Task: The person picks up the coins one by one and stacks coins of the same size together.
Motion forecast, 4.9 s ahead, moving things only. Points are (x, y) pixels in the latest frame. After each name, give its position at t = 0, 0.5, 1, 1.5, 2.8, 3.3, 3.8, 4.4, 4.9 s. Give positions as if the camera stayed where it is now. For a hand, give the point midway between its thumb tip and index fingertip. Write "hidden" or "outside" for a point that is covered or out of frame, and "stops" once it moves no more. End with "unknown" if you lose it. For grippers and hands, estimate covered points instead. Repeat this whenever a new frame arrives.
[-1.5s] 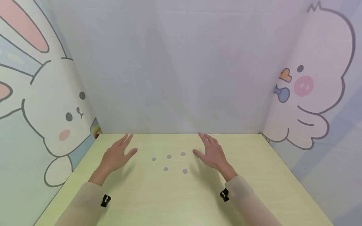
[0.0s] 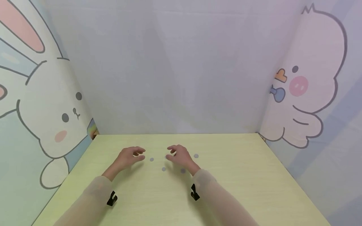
small silver coin: (152, 159) (152, 159) (152, 159) (152, 159) (152, 161) (152, 162) (151, 164) (149, 167) (148, 170)
left hand: (143, 156) (144, 159) (145, 161) (147, 162) (149, 163) (149, 164) (148, 166) (146, 170) (144, 172)
right hand: (166, 154) (161, 158) (159, 160) (155, 161) (152, 163) (152, 164) (151, 166) (150, 169) (148, 171)

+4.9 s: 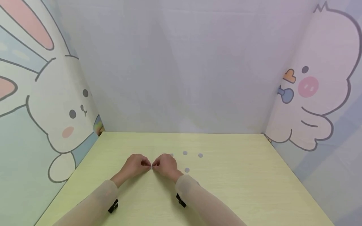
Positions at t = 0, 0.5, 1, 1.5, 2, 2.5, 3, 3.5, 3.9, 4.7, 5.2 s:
small silver coin: (152, 168) (151, 171) (150, 174) stops
left hand: (148, 170) (148, 172) (147, 176) (147, 178) stops
right hand: (151, 169) (151, 172) (150, 176) (149, 178) (149, 179) (148, 179) (156, 172) (167, 165) (168, 167) (167, 169) (167, 170)

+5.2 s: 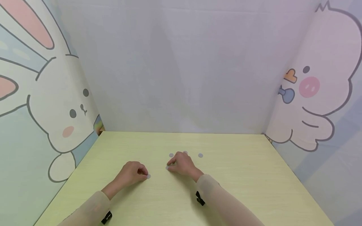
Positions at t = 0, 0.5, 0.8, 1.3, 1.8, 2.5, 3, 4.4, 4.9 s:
small silver coin: (167, 168) (167, 168) (167, 168) (167, 169) (167, 168) (167, 168) (167, 168) (150, 177) (149, 176)
right hand: (166, 170) (166, 170) (166, 171) (167, 171) (166, 171) (166, 171) (166, 171) (150, 178) (149, 179)

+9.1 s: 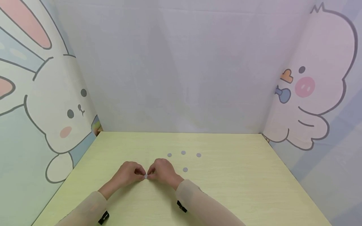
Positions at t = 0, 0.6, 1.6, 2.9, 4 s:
right hand: (146, 179) (146, 179) (146, 179) (146, 179) (167, 159)

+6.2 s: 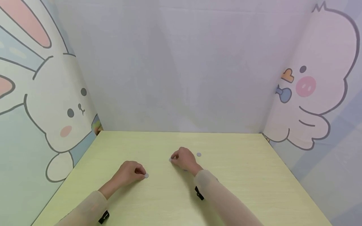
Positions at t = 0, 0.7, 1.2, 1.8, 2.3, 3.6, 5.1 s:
medium silver coin: (171, 159) (170, 166) (169, 171) (168, 173) stops
right hand: (170, 163) (170, 168) (168, 173) stops

